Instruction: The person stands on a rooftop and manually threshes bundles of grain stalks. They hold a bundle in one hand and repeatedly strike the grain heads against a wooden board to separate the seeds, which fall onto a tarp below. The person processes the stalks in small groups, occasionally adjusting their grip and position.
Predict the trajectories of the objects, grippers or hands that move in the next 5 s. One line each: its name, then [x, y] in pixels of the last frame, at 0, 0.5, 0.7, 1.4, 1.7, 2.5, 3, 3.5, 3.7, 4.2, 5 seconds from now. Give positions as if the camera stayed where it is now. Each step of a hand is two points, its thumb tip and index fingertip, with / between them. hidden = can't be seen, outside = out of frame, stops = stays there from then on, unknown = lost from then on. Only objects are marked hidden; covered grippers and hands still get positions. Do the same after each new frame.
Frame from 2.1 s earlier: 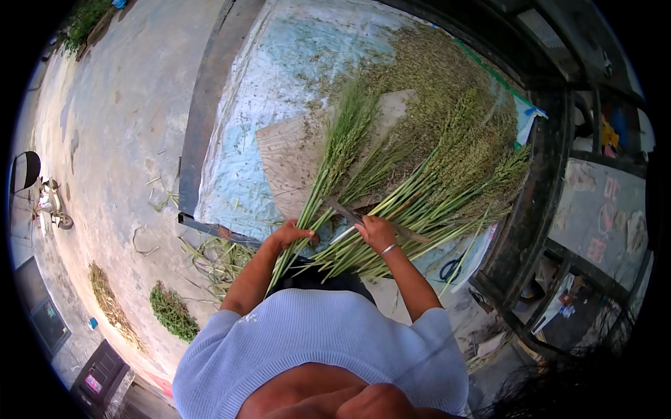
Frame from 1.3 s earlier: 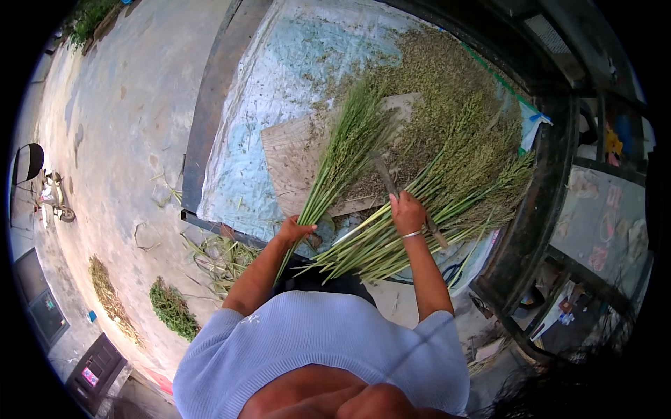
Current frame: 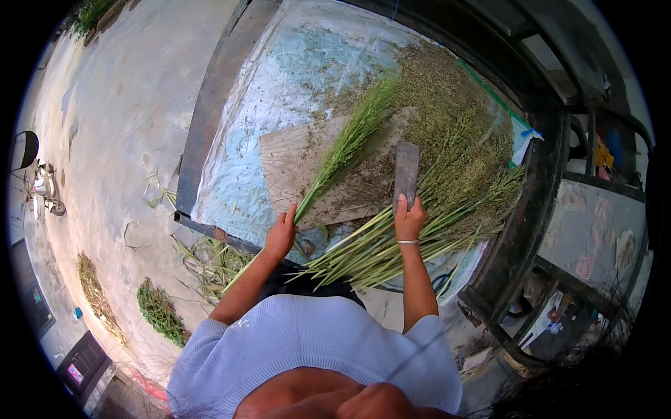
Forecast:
cleaver with wooden handle: [405, 194] [384, 188] [420, 166] [373, 196] [439, 159] [403, 182] [348, 196] [340, 195] [392, 172] [363, 199] [356, 203]
bundle of green stalks with wispy heads: [327, 173] [326, 192] [329, 190] [323, 193] [326, 187] [314, 189] [311, 193] [311, 195] [310, 192] [315, 198] [316, 191]
left hand: [296, 226]/[296, 207] [284, 227]/[301, 209] [286, 225]/[302, 206] [279, 226]/[297, 210] [276, 223]/[295, 207] [267, 219]/[286, 203] [266, 215]/[288, 201] [269, 214]/[292, 199] [269, 213]/[290, 199] [285, 231]/[290, 225] [290, 215]/[286, 218]
right hand: [400, 196]/[405, 201] [378, 185]/[389, 189] [414, 164]/[422, 173] [366, 189]/[377, 189] [431, 150]/[439, 157] [398, 181]/[409, 184] [340, 194]/[351, 193] [325, 196]/[337, 193] [386, 174]/[397, 177] [355, 199]/[366, 202] [338, 202]/[350, 201]

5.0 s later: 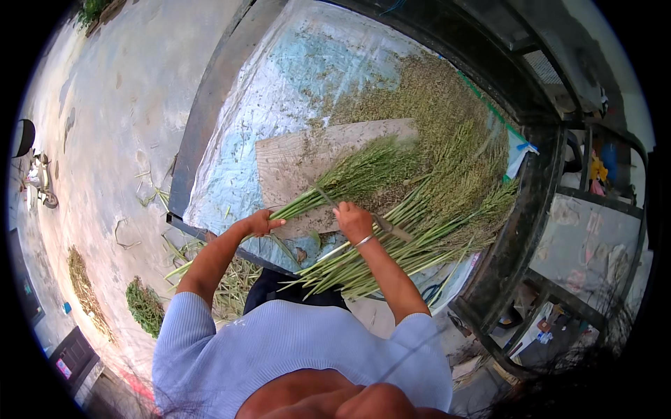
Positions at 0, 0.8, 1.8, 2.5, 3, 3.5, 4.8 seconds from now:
cleaver with wooden handle: [351, 213] [407, 182] [370, 224] [366, 226] [361, 223] [374, 218] [421, 173]
bundle of green stalks with wispy heads: [311, 198] [310, 201] [324, 199] [335, 202] [322, 204] [322, 200] [325, 195]
left hand: [285, 221]/[280, 224] [278, 213]/[272, 234] [300, 235]/[296, 234] [310, 244]/[301, 244] [287, 231]/[284, 226] [292, 227]/[282, 221] [296, 229]/[290, 243]
right hand: [333, 210]/[345, 211] [402, 177]/[409, 183] [373, 225]/[369, 227] [367, 224]/[366, 226] [355, 225]/[367, 225] [368, 218]/[379, 217] [414, 168]/[422, 174]

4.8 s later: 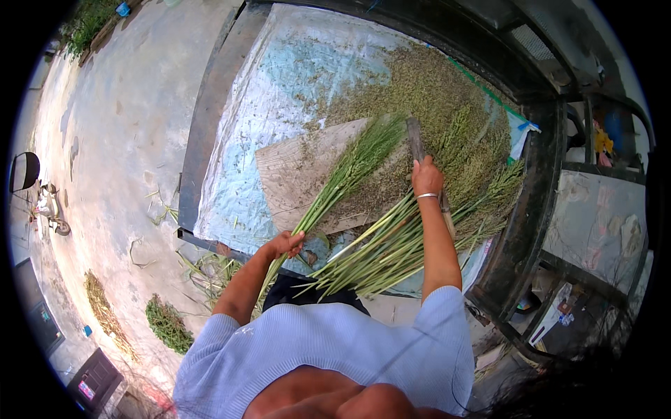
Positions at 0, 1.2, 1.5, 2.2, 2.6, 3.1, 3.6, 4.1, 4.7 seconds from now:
cleaver with wooden handle: [423, 166] [444, 202] [401, 305] [347, 341] [349, 340] [451, 311] [445, 283] hidden hidden
bundle of green stalks with wispy heads: [329, 196] [306, 187] [249, 106] [254, 124] stops
bundle of green stalks with seed heads: hidden hidden hidden [391, 212] [389, 213] [390, 190] [384, 195] [389, 205] [385, 196]
left hand: [304, 233]/[299, 247] [272, 241]/[266, 239] [241, 163]/[228, 158] [370, 255]/[359, 228] [371, 242]/[368, 240] [358, 223]/[358, 228] [359, 225]/[363, 231] [372, 241]/[367, 247] [365, 246]/[358, 251]
right hand: [415, 161]/[424, 166] [435, 201]/[445, 199] [394, 307]/[397, 309] [336, 346]/[334, 350] [334, 346]/[333, 351] [450, 298]/[447, 299] [437, 268]/[440, 270] [405, 209]/[402, 217] [409, 180]/[408, 190]

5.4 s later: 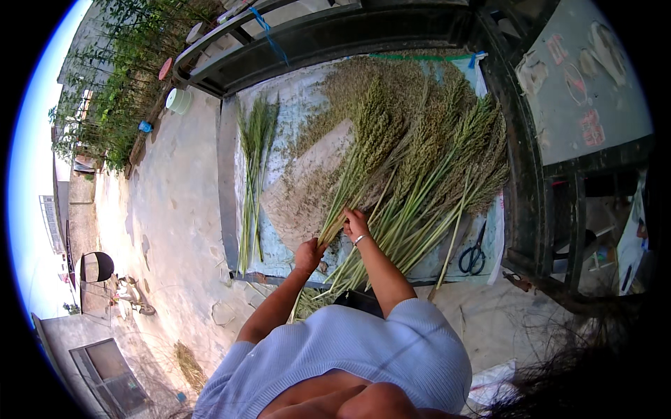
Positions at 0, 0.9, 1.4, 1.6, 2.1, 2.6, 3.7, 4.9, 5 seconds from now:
bundle of green stalks with seed heads: [342, 199] [344, 205] [346, 212] [343, 208] [342, 203] [343, 202] [348, 203] [361, 205] [359, 205]
left hand: [327, 246]/[319, 250] [323, 254]/[320, 259] [332, 269]/[322, 261] [341, 254]/[335, 256] [333, 252]/[326, 254] [335, 244]/[333, 247] [348, 242]/[340, 246] [353, 241]/[356, 240] [349, 240]/[354, 240]
right hand: [345, 208]/[346, 215] [350, 208]/[343, 209] [351, 210]/[345, 214] [348, 208]/[340, 210] [366, 215]/[369, 220] [335, 242]/[336, 251] [373, 222]/[369, 224] [365, 197]/[376, 200] [367, 195]/[374, 199]

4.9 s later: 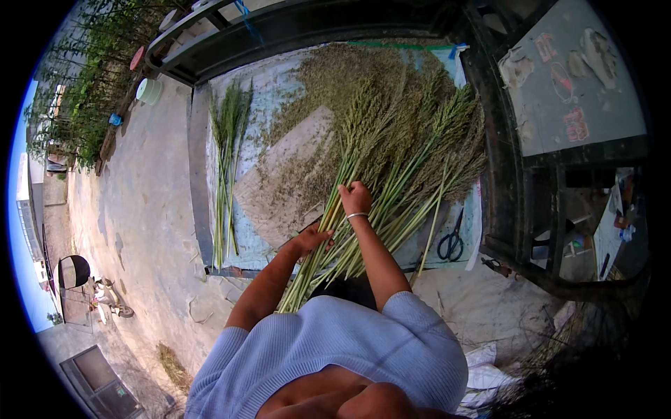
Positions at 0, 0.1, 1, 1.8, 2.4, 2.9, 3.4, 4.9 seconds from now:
bundle of green stalks with seed heads: [338, 194] [336, 195] [337, 193] [297, 174] [298, 199] [302, 197] [309, 204] [312, 205]
small bunch of pale thin stalks: [354, 189] [352, 189] [384, 191] [496, 231] [382, 166] [413, 144] [222, 137] [230, 182]
left hand: [331, 231]/[333, 230] [327, 230]/[331, 230] [332, 231]/[331, 240] [286, 213]/[280, 215] [283, 255]/[273, 255] [289, 250]/[282, 251] [302, 247]/[298, 245] [300, 255]/[300, 261]
right hand: [342, 186]/[352, 189] [343, 184]/[350, 188] [375, 185]/[369, 203] [578, 219]/[551, 223] [378, 149]/[380, 159] [410, 122]/[406, 128] [222, 81]/[222, 97] [412, 243]/[410, 243]

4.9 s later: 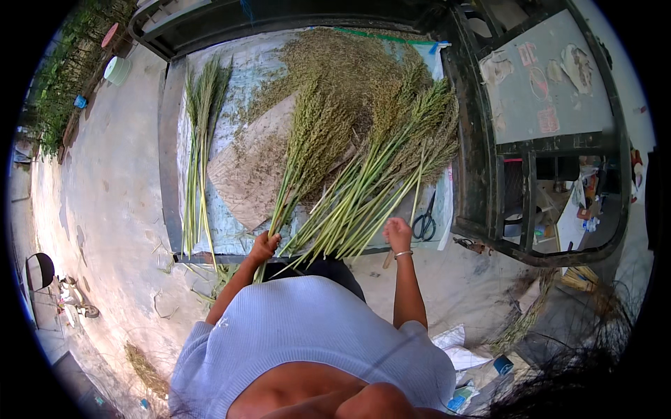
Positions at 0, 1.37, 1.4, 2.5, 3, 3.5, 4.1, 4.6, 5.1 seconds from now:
cleaver with wooden handle: [394, 243] [395, 240] [395, 239] [334, 122] [296, 197] [292, 198] [335, 142] [325, 148] [310, 152]
bundle of green stalks with seed heads: [290, 183] [285, 183] [286, 181] [284, 179] [288, 200] [279, 204] stops
left hand: [279, 235]/[278, 242] [274, 228]/[270, 239] [274, 227]/[270, 240] [262, 220]/[262, 236] [262, 248]/[267, 267] [268, 239]/[256, 243] [261, 236]/[251, 242] [257, 237]/[256, 254] [257, 241]/[256, 258]
right hand: [390, 222]/[388, 222] [391, 219]/[395, 222] [391, 219]/[393, 222] [333, 128]/[341, 124] [299, 201]/[305, 198] [290, 205]/[293, 203] [333, 144]/[341, 139] [322, 153]/[330, 151] [300, 159]/[309, 158]

